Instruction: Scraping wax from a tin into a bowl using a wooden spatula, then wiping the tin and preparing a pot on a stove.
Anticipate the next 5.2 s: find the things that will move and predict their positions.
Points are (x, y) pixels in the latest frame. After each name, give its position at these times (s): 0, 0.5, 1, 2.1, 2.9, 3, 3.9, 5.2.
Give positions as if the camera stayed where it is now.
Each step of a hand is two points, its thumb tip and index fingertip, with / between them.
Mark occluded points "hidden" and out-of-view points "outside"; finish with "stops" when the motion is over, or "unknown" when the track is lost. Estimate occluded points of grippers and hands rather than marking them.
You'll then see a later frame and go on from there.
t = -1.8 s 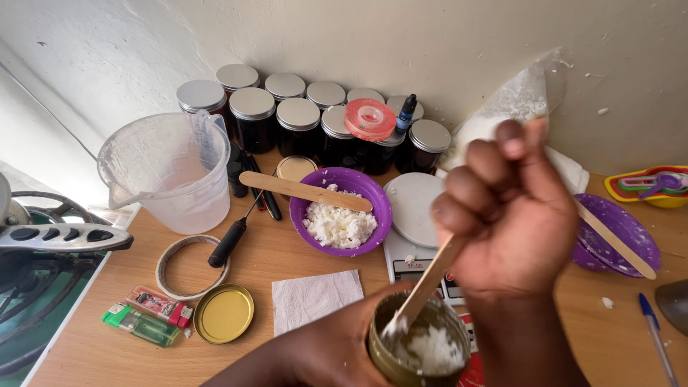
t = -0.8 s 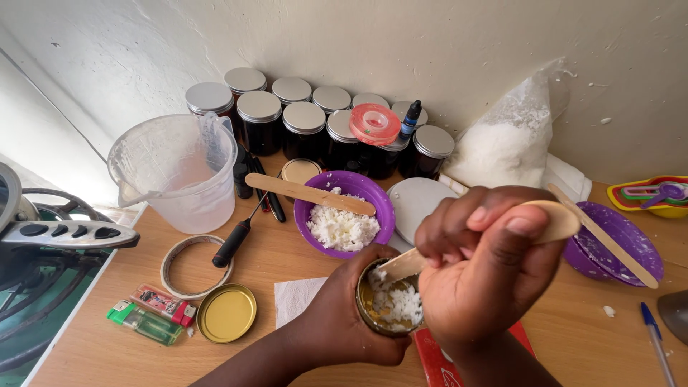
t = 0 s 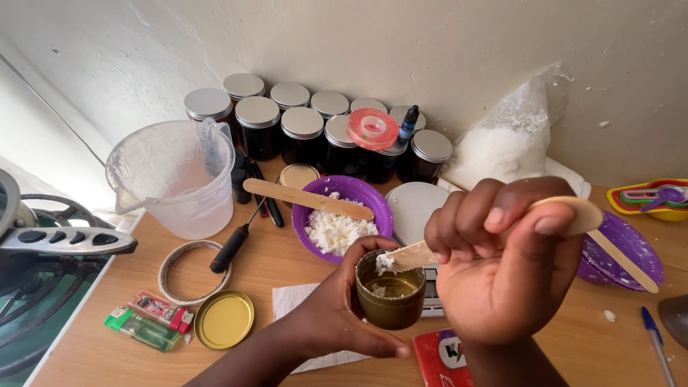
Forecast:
small gold tin: (390, 290) (397, 329) (405, 351) (408, 339) (392, 347) (392, 352) (393, 295) (418, 360)
flat wooden spatula: (484, 236) (496, 240) (445, 248) (493, 234) (484, 285) (483, 279) (506, 254) (483, 250)
left hand: (402, 354)/(398, 252) (410, 375)/(423, 297) outside/(428, 319) (422, 381)/(443, 305) outside/(429, 311) outside/(437, 321) (413, 339)/(404, 275) outside/(451, 344)
right hand: (550, 209)/(500, 227) (578, 186)/(524, 205) (521, 145)/(488, 183) (560, 175)/(521, 193) (511, 268)/(478, 266) (516, 255)/(487, 259) (559, 217)/(529, 222) (555, 188)/(519, 209)

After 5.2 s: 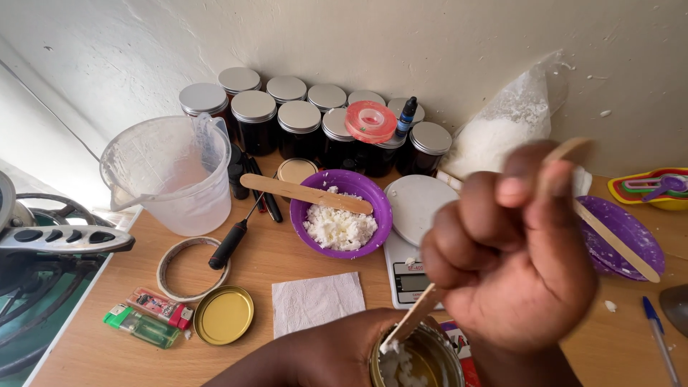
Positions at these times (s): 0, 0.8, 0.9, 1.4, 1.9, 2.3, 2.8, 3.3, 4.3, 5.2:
small gold tin: (416, 360) (336, 187) (340, 183) (343, 194) (354, 189) (342, 168) (311, 181) (356, 192) (318, 169) (338, 173)
flat wooden spatula: (478, 249) (419, 195) (417, 201) (420, 220) (420, 199) (424, 195) (429, 223) (430, 201) (432, 186) (431, 186)
left hand: outside/(450, 343) (338, 226)/(351, 161) (350, 220)/(357, 157) (360, 204)/(367, 173) (337, 176)/(375, 160) (320, 169)/(348, 149) (317, 181)/(321, 150) (349, 185)/(376, 168) (320, 183)/(311, 142) (334, 166)/(348, 148)
right hand: (553, 184)/(515, 207) (450, 185)/(420, 190) (448, 197)/(420, 201) (423, 234)/(412, 228) (456, 184)/(432, 195) (469, 174)/(446, 189) (456, 228)/(445, 226) (434, 192)/(417, 195) (480, 176)/(450, 184) (467, 173)/(440, 180)

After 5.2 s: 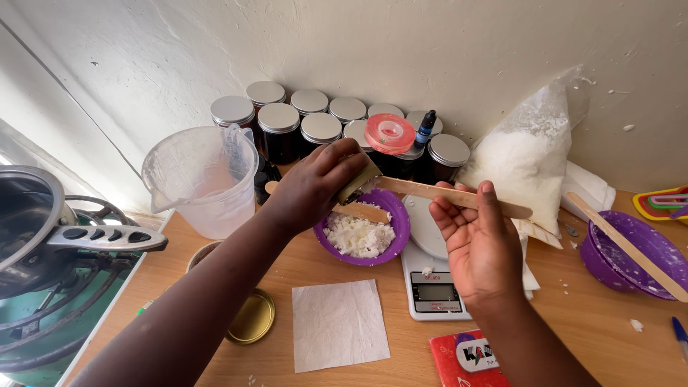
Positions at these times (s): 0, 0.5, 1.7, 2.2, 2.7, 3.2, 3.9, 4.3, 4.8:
small gold tin: (359, 182) (345, 157) (354, 178) (371, 183) (355, 168) (365, 171) (344, 174) (353, 169) (358, 170)
flat wooden spatula: (449, 197) (433, 193) (442, 212) (448, 203) (462, 198) (434, 201) (469, 208) (454, 202) (414, 225)
left hand: (356, 175)/(370, 159) (342, 164)/(340, 137) (350, 138)/(359, 169) (373, 159)/(394, 159) (350, 145)/(377, 143) (360, 150)/(380, 143) (332, 141)/(355, 158) (334, 143)/(349, 145) (331, 161)/(354, 147)
right hand: (486, 185)/(459, 191) (479, 191)/(456, 202) (457, 224)/(444, 215) (454, 194)/(439, 199) (491, 186)/(475, 196) (462, 191)/(444, 199) (495, 194)/(483, 204) (493, 198)/(475, 195) (400, 253)/(410, 235)

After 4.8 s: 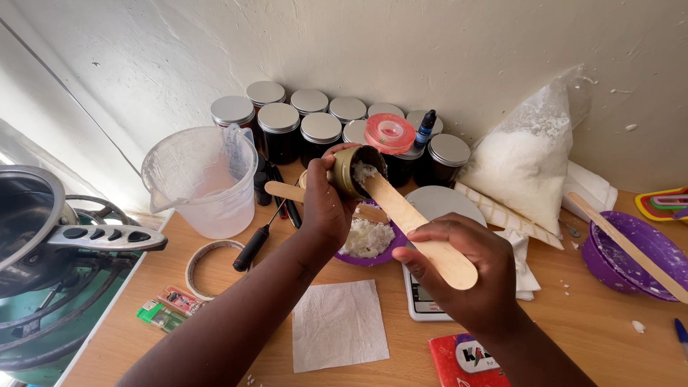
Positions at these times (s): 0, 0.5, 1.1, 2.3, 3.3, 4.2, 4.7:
small gold tin: (358, 171) (362, 168) (356, 200) (359, 229) (332, 206) (345, 176) (334, 264)
flat wooden spatula: (414, 227) (422, 218) (430, 220) (431, 234) (487, 204) (419, 202) (430, 187)
left hand: (331, 162)/(354, 148) (331, 163)/(350, 145) (360, 174)/(374, 208) (371, 195)/(375, 217) (324, 166)/(355, 187) (345, 148)/(342, 162) (345, 301)/(337, 246)
right hand: (400, 255)/(410, 237) (438, 225)/(417, 219) (445, 222)/(427, 230) (441, 226)/(422, 225) (536, 178)/(495, 190) (445, 189)/(431, 206) (472, 182)/(452, 186)

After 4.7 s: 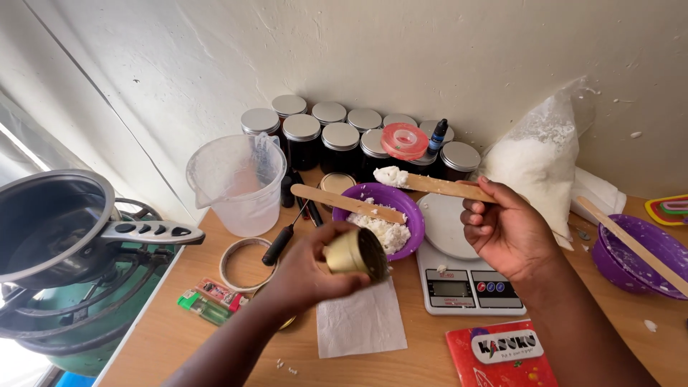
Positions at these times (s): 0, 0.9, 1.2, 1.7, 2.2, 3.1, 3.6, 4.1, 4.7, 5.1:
small gold tin: (356, 255) (378, 305) stops
flat wooden spatula: (443, 187) (424, 229) (420, 231) (404, 239) (427, 229) (442, 223) (409, 232) (437, 230) (429, 227) (438, 217)
flat wooden spatula: (348, 203) (354, 195) (359, 200) (352, 192) (368, 203) (350, 196) (353, 198) (346, 191) (351, 190) (354, 193)
left hand: (367, 286)/(358, 238) (325, 185)/(314, 180) (353, 164)/(327, 158) (312, 155)/(316, 183) (338, 170)/(336, 178) (305, 160)/(313, 178) (306, 165)/(316, 179) (304, 156)/(317, 161) (308, 154)/(330, 169) (307, 153)/(336, 178)
right hand: (482, 181)/(463, 186) (420, 251)/(418, 225) (417, 253)/(414, 228) (402, 266)/(394, 251) (444, 229)/(421, 221) (447, 233)/(444, 209) (412, 259)/(400, 235) (450, 245)/(439, 225) (447, 234)/(434, 221) (462, 221)/(448, 213)

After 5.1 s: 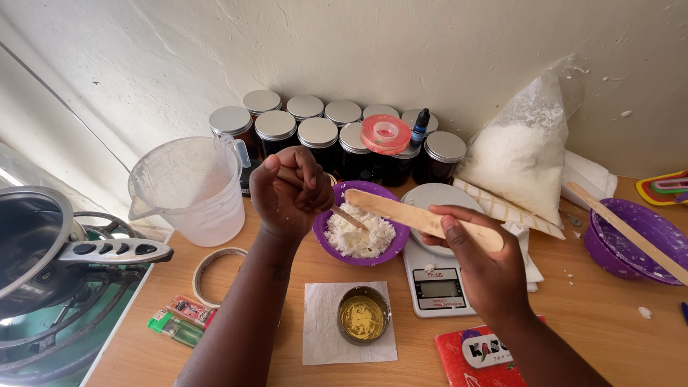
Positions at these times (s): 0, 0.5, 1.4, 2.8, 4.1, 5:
flat wooden spatula: (421, 219) (425, 229) (404, 243) (426, 220) (427, 246) (434, 215)
flat wooden spatula: (326, 202) (310, 193) (327, 198) (348, 204) (321, 197) (334, 201)
left hand: (272, 160)/(308, 184) (252, 155)/(290, 179) (273, 167)/(282, 185) (303, 169)/(312, 192) (260, 164)/(279, 188) (277, 154)/(303, 188)
right hand: (447, 223)/(432, 214) (443, 230)/(430, 219) (405, 268)/(396, 244) (461, 215)/(443, 223) (445, 260)/(420, 233) (458, 217)/(442, 197)

